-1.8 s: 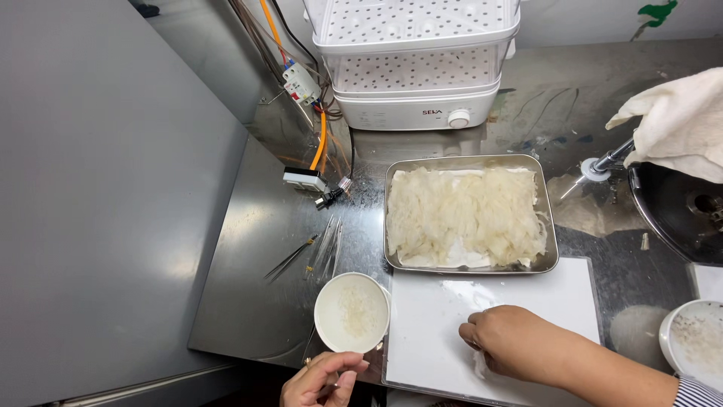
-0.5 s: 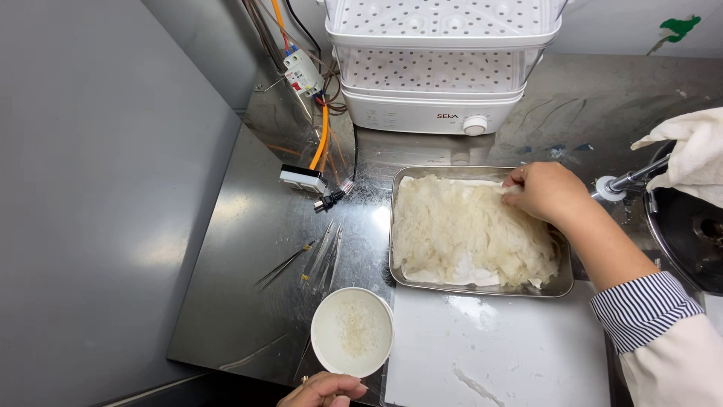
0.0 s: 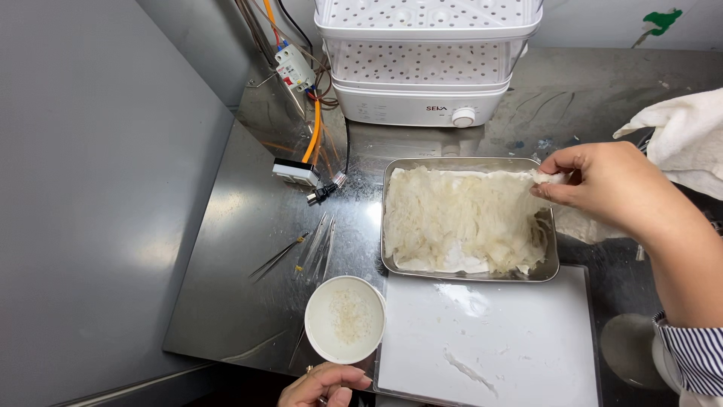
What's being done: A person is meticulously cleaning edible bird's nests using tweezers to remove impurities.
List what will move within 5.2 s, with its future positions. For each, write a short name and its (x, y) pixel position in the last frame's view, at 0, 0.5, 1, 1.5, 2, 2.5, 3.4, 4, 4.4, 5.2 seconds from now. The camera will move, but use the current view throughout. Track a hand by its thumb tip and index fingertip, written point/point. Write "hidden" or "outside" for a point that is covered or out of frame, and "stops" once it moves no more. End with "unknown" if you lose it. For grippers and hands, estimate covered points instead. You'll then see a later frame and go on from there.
wet bird's nest piece: (539, 206) (517, 285) (495, 343) (503, 346) (500, 350) (501, 350) (496, 350) (502, 354) (502, 353) (494, 343)
silver metal tweezers: hidden outside outside (469, 400) (447, 384) (438, 385) (425, 392) (461, 329) (460, 334) (452, 345)
left hand: (350, 387)/(358, 374) outside/(384, 405) outside (470, 404)/(478, 397) (446, 388)/(454, 384) (439, 388)/(445, 383) (437, 393)/(453, 402) (468, 357)/(459, 332) (461, 354)/(455, 339) (456, 351)/(446, 343)
right hand: (537, 189)/(544, 193) (526, 292)/(529, 272) (531, 340)/(533, 340) (553, 357)/(549, 347) (547, 365)/(546, 359) (542, 382)/(548, 358) (533, 382)/(540, 342) (539, 376)/(535, 350) (537, 377)/(540, 360) (534, 358)/(533, 348)

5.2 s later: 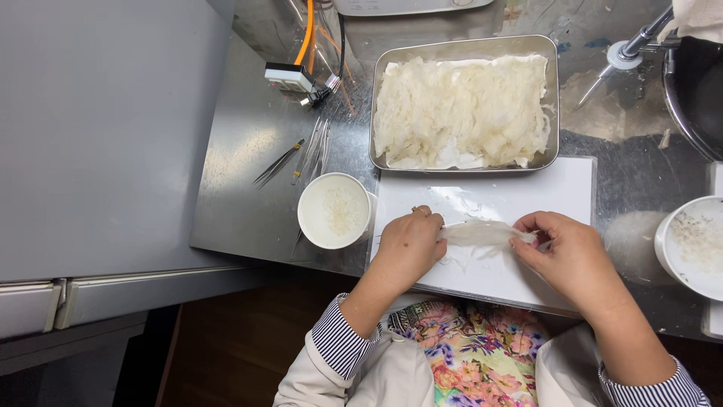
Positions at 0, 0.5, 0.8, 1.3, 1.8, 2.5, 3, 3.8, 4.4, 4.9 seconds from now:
wet bird's nest piece: (481, 235) (476, 239) (470, 240) (460, 242) stops
silver metal tweezers: (436, 234) (428, 240) (427, 253) (412, 251) (399, 259) (430, 282) (418, 281) (416, 279) (408, 276) (364, 276)
left hand: (441, 242)/(433, 235) (419, 248)/(436, 238) (424, 254)/(435, 248) (420, 250)/(425, 235) (382, 254)/(411, 252) (437, 283)/(440, 273) (425, 280)/(428, 270) (422, 277)/(425, 268) (412, 274)/(417, 265) (370, 280)/(368, 270)
right hand: (517, 243)/(517, 236) (516, 264)/(510, 249) (513, 269)/(506, 249) (498, 278)/(502, 256) (466, 301)/(471, 258) (489, 274)/(496, 249) (446, 284)/(455, 243) (447, 288)/(456, 245) (443, 248)/(445, 238) (458, 251)/(461, 231)

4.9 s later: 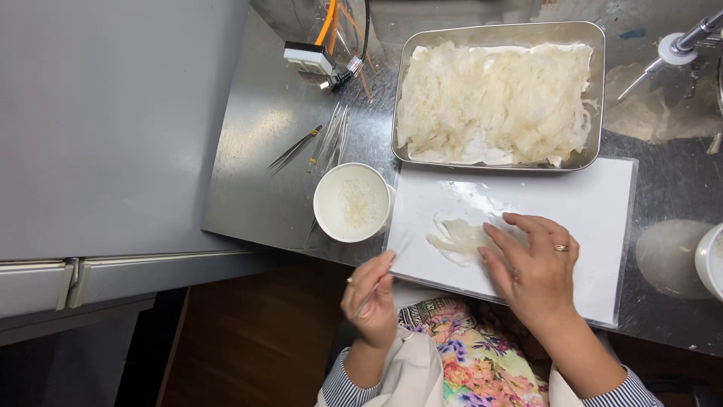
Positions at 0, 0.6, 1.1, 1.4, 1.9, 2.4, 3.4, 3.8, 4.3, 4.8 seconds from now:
silver metal tweezers: (384, 272) (400, 289) (479, 284) stops
left hand: (390, 276)/(389, 266) (406, 289)/(408, 278) (486, 285)/(490, 276) stops
right hand: (483, 250)/(488, 230) (521, 272)/(526, 255) (516, 272)/(518, 259) stops

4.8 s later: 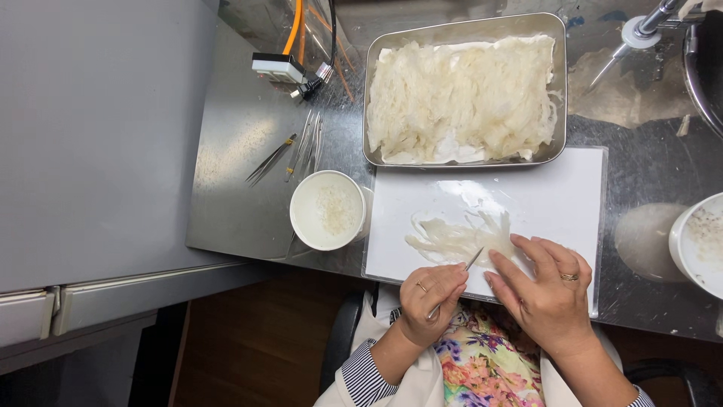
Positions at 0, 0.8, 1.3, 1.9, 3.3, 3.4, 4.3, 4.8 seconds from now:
silver metal tweezers: (454, 284) (430, 288) (432, 287) (327, 289) (459, 293) (459, 293) (439, 289) (442, 294)
left hand: (460, 283)/(465, 274) (433, 288)/(436, 279) (435, 289)/(440, 280) (337, 281)/(331, 270) (464, 294)/(469, 284) (464, 294)/(469, 285) (444, 289)/(449, 279) (446, 295)/(453, 286)
right hand: (488, 272)/(493, 255) (482, 275)/(490, 256) (463, 281)/(469, 258) (513, 269)/(527, 257) (508, 265)/(517, 267) (508, 266)/(517, 268) (484, 274)/(489, 263) (485, 273)/(484, 265)

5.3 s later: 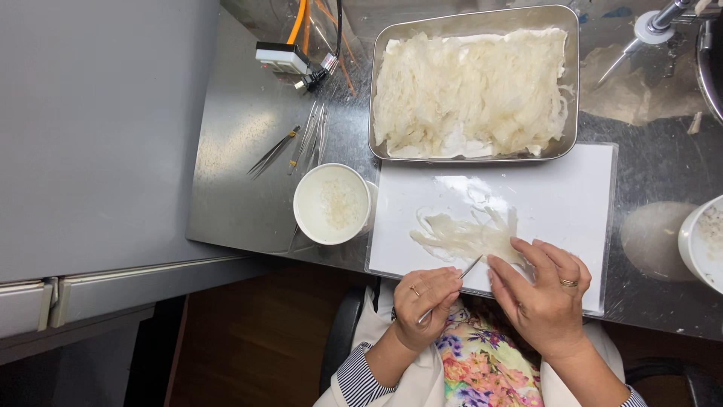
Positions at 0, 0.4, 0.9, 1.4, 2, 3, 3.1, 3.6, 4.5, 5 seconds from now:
silver metal tweezers: (450, 289) (450, 289) (446, 289) (333, 272) (452, 297) (455, 294) (456, 294) (431, 280) (397, 288) (390, 276)
left hand: (453, 291)/(459, 282) (455, 290)/(462, 282) (450, 290)/(457, 282) (341, 269)/(337, 259) (457, 299)/(462, 288) (459, 295)/(464, 286) (459, 295)/(466, 285) (429, 278)/(440, 272) (404, 289)/(405, 276) (394, 280)/(399, 269)

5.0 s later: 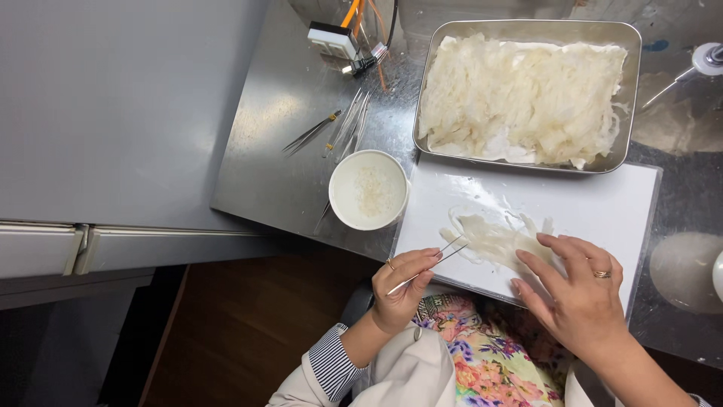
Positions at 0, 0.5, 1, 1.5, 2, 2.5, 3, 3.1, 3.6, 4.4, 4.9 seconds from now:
silver metal tweezers: (426, 267) (437, 246) (439, 270) (445, 260) (466, 273) (449, 274) (446, 279) stops
left hand: (429, 271)/(436, 261) (442, 249)/(446, 239) (445, 277)/(449, 266) (449, 263)/(454, 251) (468, 279)/(475, 266) (450, 279)/(455, 267) (448, 284)/(452, 271) (451, 286)/(457, 276) (454, 286)/(460, 277) (455, 284)/(461, 277) (449, 284)/(457, 274)
right hand: (515, 282)/(523, 258) (479, 261)/(492, 239) (508, 273)/(522, 251) (494, 273)/(512, 249) (543, 272)/(563, 260) (523, 275)/(537, 257) (486, 284)/(500, 259) (485, 282)/(497, 257) (478, 281)/(488, 259) stops

